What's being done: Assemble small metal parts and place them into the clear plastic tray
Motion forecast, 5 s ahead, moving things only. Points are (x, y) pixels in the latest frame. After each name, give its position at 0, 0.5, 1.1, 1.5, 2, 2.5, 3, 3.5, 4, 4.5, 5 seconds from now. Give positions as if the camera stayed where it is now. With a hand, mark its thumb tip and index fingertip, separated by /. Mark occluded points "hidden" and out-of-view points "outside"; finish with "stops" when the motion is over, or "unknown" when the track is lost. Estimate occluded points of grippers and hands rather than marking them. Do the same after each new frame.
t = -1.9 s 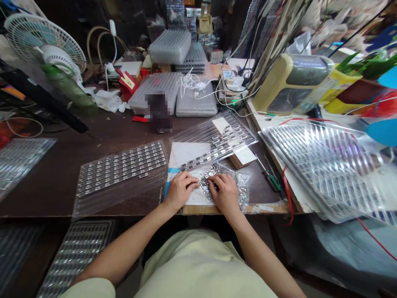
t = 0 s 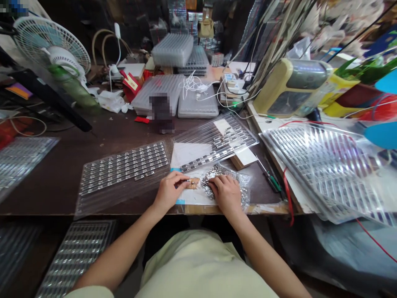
small metal part: (188, 180) (193, 182) (188, 178) (192, 176) (199, 182) hidden hidden hidden hidden hidden hidden
small metal part: hidden hidden hidden hidden hidden hidden (180, 166) (179, 168) (192, 182) (193, 182) (186, 178)
left hand: (189, 182)/(190, 179) (194, 183)/(195, 181) (187, 178)/(189, 176) (193, 178)/(194, 176) (199, 183)/(201, 181) (179, 170)/(180, 167) (177, 166)/(177, 166) (174, 169)/(179, 166) (192, 184)/(194, 181) (194, 183)/(195, 182) (187, 178)/(188, 176)
right hand: (210, 182)/(210, 182) (212, 181)/(209, 180) (190, 182)/(190, 180) (209, 183)/(209, 182) (212, 180)/(211, 181) (196, 182)/(197, 183) (191, 182)/(190, 180) (209, 182)/(210, 183) (215, 179)/(211, 176) (204, 180)/(204, 181) (195, 182)/(194, 176)

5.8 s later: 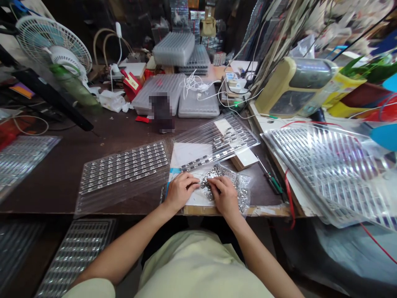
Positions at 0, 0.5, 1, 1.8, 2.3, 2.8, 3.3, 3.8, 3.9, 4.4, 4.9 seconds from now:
small metal part: hidden hidden (180, 166) (185, 177) (191, 182) (187, 178) (187, 178) (186, 177) (187, 177) (198, 182) (198, 181)
left hand: (199, 183)/(200, 181) (180, 170)/(181, 166) (179, 166)/(179, 166) (184, 179)/(186, 176) (192, 183)/(194, 181) (186, 179)/(188, 177) (186, 179)/(188, 176) (185, 178)/(187, 176) (186, 177)/(187, 175) (199, 183)/(201, 180) (196, 181)/(198, 178)
right hand: (212, 182)/(206, 180) (197, 182)/(198, 183) (193, 182)/(192, 178) (213, 179)/(209, 177) (209, 182)/(206, 183) (191, 181)/(192, 182) (189, 182)/(188, 181) (196, 181)/(196, 174) (204, 183)/(206, 173) (212, 180)/(209, 179) (211, 180)/(207, 179)

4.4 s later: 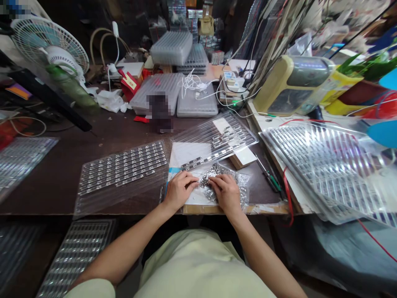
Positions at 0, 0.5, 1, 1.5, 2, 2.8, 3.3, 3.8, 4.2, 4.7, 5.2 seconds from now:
small metal part: hidden hidden hidden (181, 163) (188, 179) (190, 180) (186, 177) (196, 178) (198, 182) hidden hidden
left hand: (198, 183)/(200, 180) (195, 180)/(197, 178) (156, 169)/(157, 167) (178, 163)/(179, 161) (187, 181)/(188, 179) (189, 181)/(191, 179) (185, 178)/(186, 177) (195, 179)/(197, 177) (198, 183)/(200, 181) (170, 167)/(170, 166) (184, 164)/(183, 165)
right hand: (211, 180)/(208, 178) (210, 180)/(206, 179) (189, 182)/(189, 182) (207, 183)/(207, 175) (208, 177)/(205, 176) (195, 181)/(196, 181) (204, 183)/(204, 175) (211, 180)/(210, 182) (213, 181)/(210, 183) (191, 183)/(192, 183) (193, 182)/(192, 177)

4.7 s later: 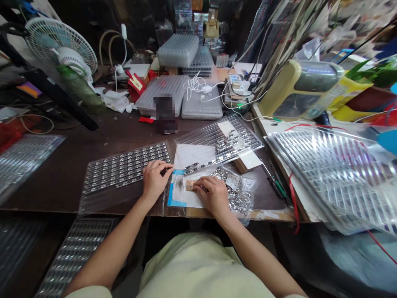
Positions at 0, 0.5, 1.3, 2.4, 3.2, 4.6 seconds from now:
small metal part: hidden (188, 167) (194, 183) (190, 180) (201, 184) hidden
left hand: (173, 168)/(174, 167) (188, 166)/(187, 167) (193, 185)/(194, 183) (190, 181)/(191, 179) (201, 185)/(203, 182) (172, 171)/(174, 169)
right hand: (195, 185)/(195, 186) (197, 184)/(195, 179) (216, 181)/(213, 181) (194, 185)/(193, 180) (217, 183)/(213, 181) (193, 189)/(194, 190)

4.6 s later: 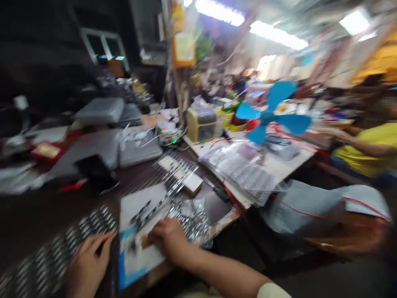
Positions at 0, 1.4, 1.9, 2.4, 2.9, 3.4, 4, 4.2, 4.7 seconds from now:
small metal part: hidden (149, 233) (148, 233) (141, 232) (155, 227) (157, 229) hidden hidden hidden
left hand: (116, 234)/(119, 230) (148, 236)/(150, 232) (147, 235)/(149, 232) (140, 234)/(142, 229) (154, 229)/(155, 225) (158, 231)/(160, 228) (104, 238)/(106, 236) (112, 230)/(115, 227) (124, 219)/(125, 216)
right hand: (149, 241)/(151, 241) (168, 219)/(166, 220) (162, 224)/(161, 224) (154, 231)/(152, 223) (167, 221)/(166, 221) (168, 220)/(166, 219) (147, 238)/(150, 236) (147, 236)/(148, 236) (163, 224)/(161, 214)

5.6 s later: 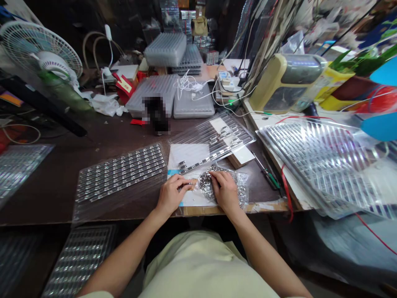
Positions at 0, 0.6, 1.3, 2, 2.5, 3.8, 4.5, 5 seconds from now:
small metal part: (191, 184) (182, 177) (187, 173) (197, 183) hidden hidden hidden hidden
small metal part: hidden hidden hidden hidden hidden (181, 179) (190, 183) (185, 178)
left hand: (191, 185)/(192, 182) (181, 177)/(182, 175) (186, 175)/(187, 173) (198, 185)/(199, 183) (165, 167)/(165, 166) (180, 182)/(181, 178) (191, 184)/(192, 183) (184, 178)/(185, 176)
right hand: (213, 177)/(207, 173) (187, 183)/(188, 183) (206, 182)/(205, 183) (212, 179)/(206, 176) (192, 184)/(193, 185) (211, 177)/(207, 177) (210, 179)/(205, 177) (188, 184)/(187, 182)

